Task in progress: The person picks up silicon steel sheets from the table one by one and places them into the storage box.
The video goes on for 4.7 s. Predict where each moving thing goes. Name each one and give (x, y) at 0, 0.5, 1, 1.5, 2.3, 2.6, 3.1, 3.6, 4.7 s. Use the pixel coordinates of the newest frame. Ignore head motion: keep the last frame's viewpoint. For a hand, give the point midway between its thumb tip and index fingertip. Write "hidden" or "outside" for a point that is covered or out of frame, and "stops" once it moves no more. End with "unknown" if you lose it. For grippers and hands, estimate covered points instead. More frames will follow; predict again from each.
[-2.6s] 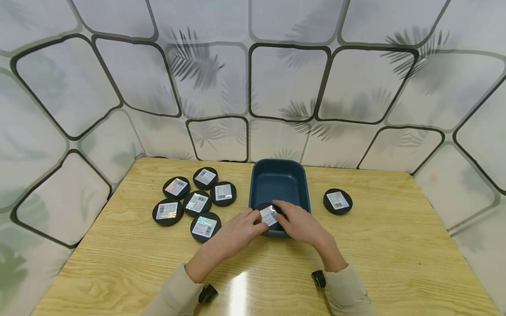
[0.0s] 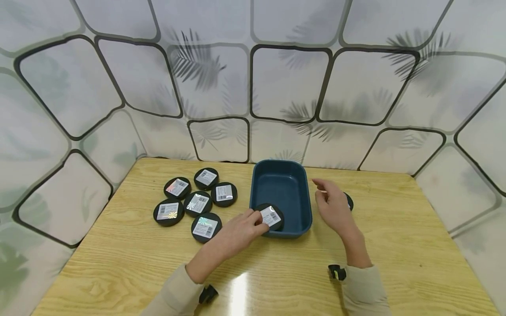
right hand: (315, 186) (331, 186) (336, 189) (336, 193) (337, 199) (335, 203) (336, 201) stops

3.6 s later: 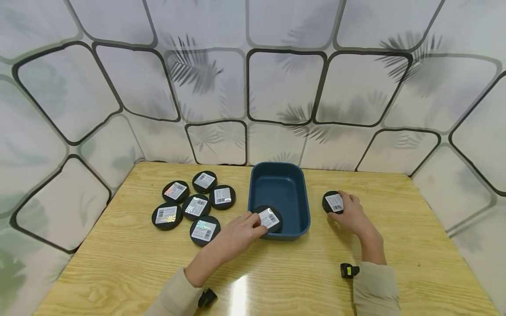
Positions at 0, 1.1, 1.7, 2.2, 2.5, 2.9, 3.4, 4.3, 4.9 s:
black round steel sheet with label: (335, 203) (334, 202) (334, 206) (333, 205) (334, 202) (336, 198) (338, 193) (336, 191) (327, 193)
right hand: (334, 202) (332, 199) (331, 202) (329, 200) (331, 198) (333, 194) (336, 189) (334, 187) (324, 189)

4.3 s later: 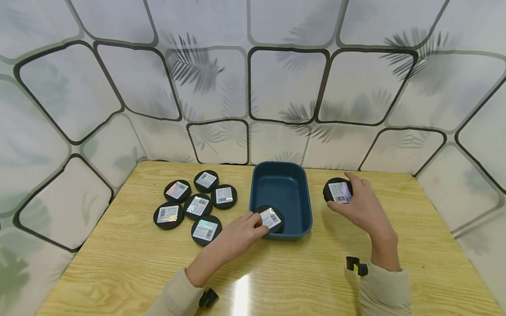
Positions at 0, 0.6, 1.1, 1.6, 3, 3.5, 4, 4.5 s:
black round steel sheet with label: (338, 191) (330, 193) (318, 196) (310, 200) (298, 207) (291, 207) (286, 208) (284, 211)
right hand: (336, 187) (327, 189) (315, 192) (306, 196) (293, 203) (287, 203) (282, 205) (280, 208)

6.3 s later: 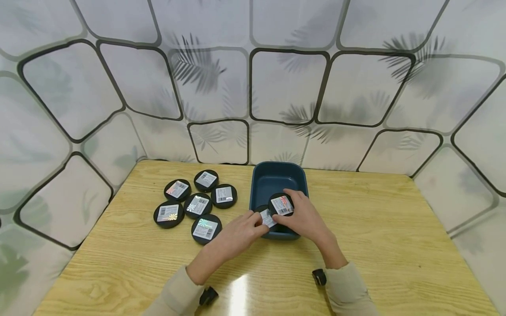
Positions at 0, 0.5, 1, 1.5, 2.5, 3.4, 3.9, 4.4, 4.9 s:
black round steel sheet with label: (282, 205) (280, 205) (277, 208) (274, 210) (270, 212) stops

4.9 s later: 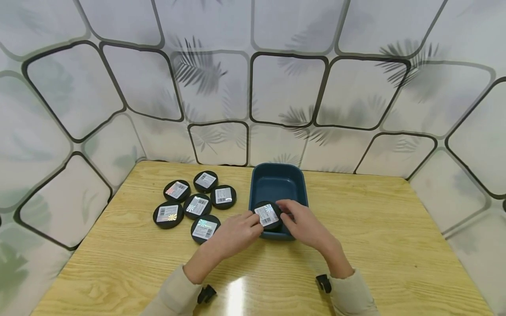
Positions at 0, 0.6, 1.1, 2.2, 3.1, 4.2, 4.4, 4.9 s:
left hand: (259, 230) (259, 230) (259, 230) (259, 230) (260, 230) (231, 208) (226, 208) (216, 222)
right hand: (278, 209) (284, 211) (298, 224) (295, 238) unknown

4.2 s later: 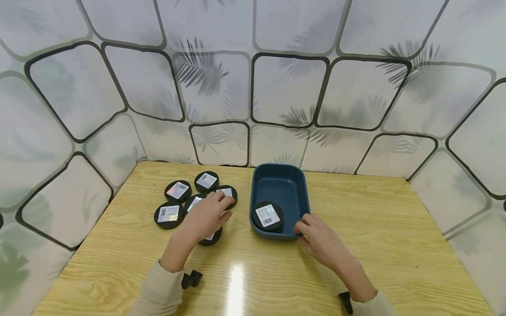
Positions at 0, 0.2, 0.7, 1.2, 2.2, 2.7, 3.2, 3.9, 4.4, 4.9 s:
black round steel sheet with label: (207, 233) (207, 233) (207, 230) (208, 230) (210, 229) (212, 228) (212, 228) (216, 228) stops
left hand: (232, 208) (227, 209) (218, 223) (216, 227) (215, 228) (214, 229) (214, 228) (217, 227) (225, 228) (224, 229)

